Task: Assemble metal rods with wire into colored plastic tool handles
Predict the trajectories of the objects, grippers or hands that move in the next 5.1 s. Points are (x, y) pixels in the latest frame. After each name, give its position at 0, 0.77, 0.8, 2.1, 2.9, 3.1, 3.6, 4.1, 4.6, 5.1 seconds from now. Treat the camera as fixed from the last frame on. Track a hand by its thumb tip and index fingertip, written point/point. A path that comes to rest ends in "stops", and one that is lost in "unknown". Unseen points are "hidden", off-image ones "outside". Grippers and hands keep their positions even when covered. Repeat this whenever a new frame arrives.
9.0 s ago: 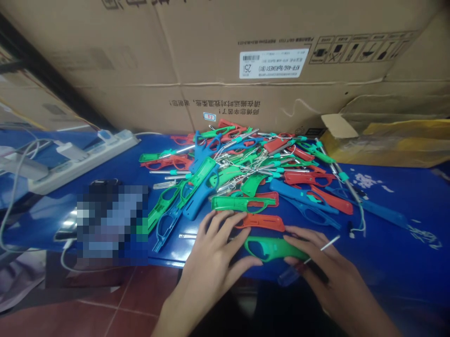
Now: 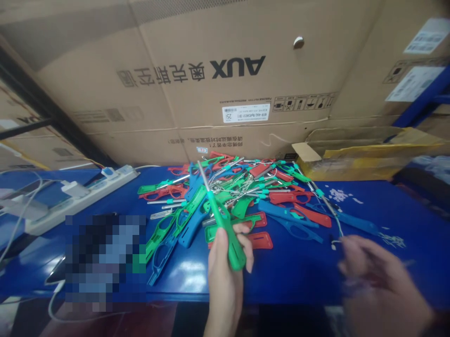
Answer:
screwdriver with clear purple and red handle: (376, 278) (257, 285) (258, 285) (260, 292) (268, 296) (315, 303) (304, 259) (311, 256) (298, 281) (295, 286)
left hand: (223, 225)/(245, 228) (217, 229)/(234, 231) (217, 230)/(234, 231) (226, 232)/(235, 227) (215, 237)/(235, 240) (214, 232)/(231, 239) (218, 228)/(234, 241) (221, 233)/(233, 239) stops
right hand: (327, 246)/(330, 238) (242, 258)/(236, 260) (243, 258)/(237, 259) (247, 261)/(240, 254) (230, 276)/(238, 258) (299, 262)/(264, 244) (269, 252)/(265, 265) (296, 249)/(278, 273) (274, 270)/(261, 292) (264, 273)/(258, 299)

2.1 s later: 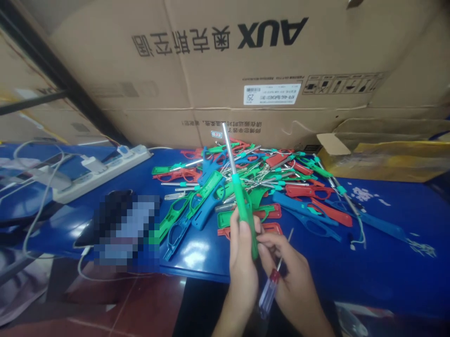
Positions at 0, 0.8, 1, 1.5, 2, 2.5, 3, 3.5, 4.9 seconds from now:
green utility lighter with metal rod: (243, 206) (234, 211) (235, 212) (238, 215) (237, 213) (238, 212) (239, 214) (243, 211) (256, 208)
screwdriver with clear purple and red handle: (274, 279) (283, 283) (338, 299) (326, 254) (336, 252) (318, 275) (315, 279) (317, 276) (309, 254)
left hand: (243, 218)/(250, 214) (231, 222)/(251, 227) (230, 217)/(246, 225) (234, 213)/(249, 228) (237, 218)/(249, 225) (237, 216)/(249, 225) (238, 217)/(248, 227) (245, 220)/(251, 214) (272, 227)/(252, 207)
right hand: (260, 248)/(254, 240) (244, 260)/(252, 244) (324, 258)/(280, 234) (287, 242)/(279, 254) (319, 244)/(294, 264) (292, 261)/(275, 279) (281, 262)/(273, 285) (286, 259)/(273, 271) (268, 250)/(276, 267)

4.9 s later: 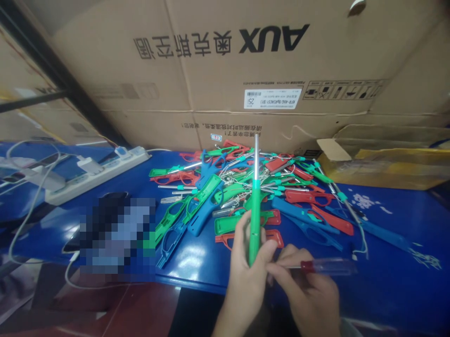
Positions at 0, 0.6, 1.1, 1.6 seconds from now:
green utility lighter with metal rod: (255, 215) (245, 210) (247, 212) (241, 212)
screwdriver with clear purple and red handle: (311, 267) (309, 264) (307, 272) (299, 268)
left hand: (272, 237)/(251, 214) (272, 229)/(243, 211) (240, 219)/(249, 214) (233, 220)/(244, 215)
right hand: (268, 261)/(276, 280) (313, 267)/(320, 247) (319, 266)/(318, 275) (302, 269)/(301, 275)

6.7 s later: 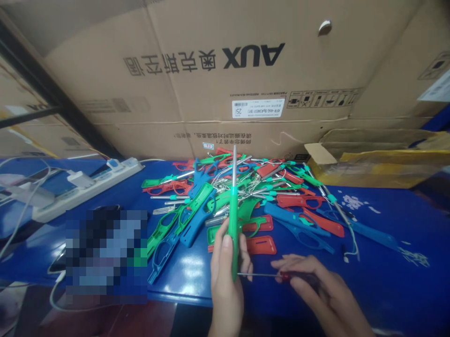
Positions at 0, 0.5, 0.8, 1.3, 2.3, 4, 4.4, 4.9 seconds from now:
green utility lighter with metal rod: (233, 223) (234, 220) (232, 221) (232, 220) (232, 221) (227, 218) (265, 226) (318, 242)
left hand: (229, 231)/(231, 221) (231, 231)/(232, 218) (229, 232)/(230, 219) (229, 231)/(230, 220) (232, 231)/(231, 219) (233, 233)/(229, 218) (273, 247)/(244, 226) (274, 240)/(260, 216)
right hand: (291, 281)/(281, 272) (289, 278)/(286, 272) (287, 278)/(282, 263) (289, 290)/(288, 278) (285, 290)/(282, 277) (289, 263)/(286, 278) (301, 259)/(297, 256) (276, 274)/(278, 266)

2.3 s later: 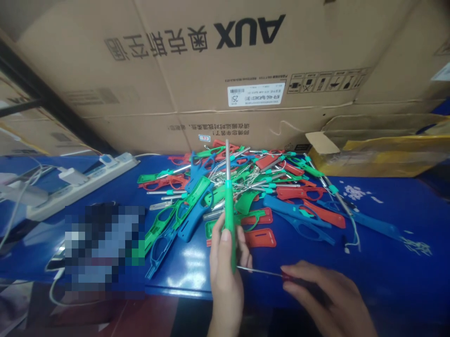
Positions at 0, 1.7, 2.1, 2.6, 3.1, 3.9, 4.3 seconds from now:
green utility lighter with metal rod: (230, 215) (224, 212) (263, 219) (319, 234) (339, 231) (356, 261) (350, 253)
left hand: (229, 225)/(229, 213) (230, 228)/(226, 212) (272, 240)/(242, 220) (273, 233)/(258, 209) (255, 243)/(267, 216) (256, 239)/(266, 222) (256, 236)/(265, 223)
right hand: (285, 282)/(281, 270) (288, 256)/(286, 271) (301, 252)/(297, 248) (276, 267)/(277, 259) (329, 238)/(307, 242) (332, 251)/(324, 280) (334, 247)/(318, 271)

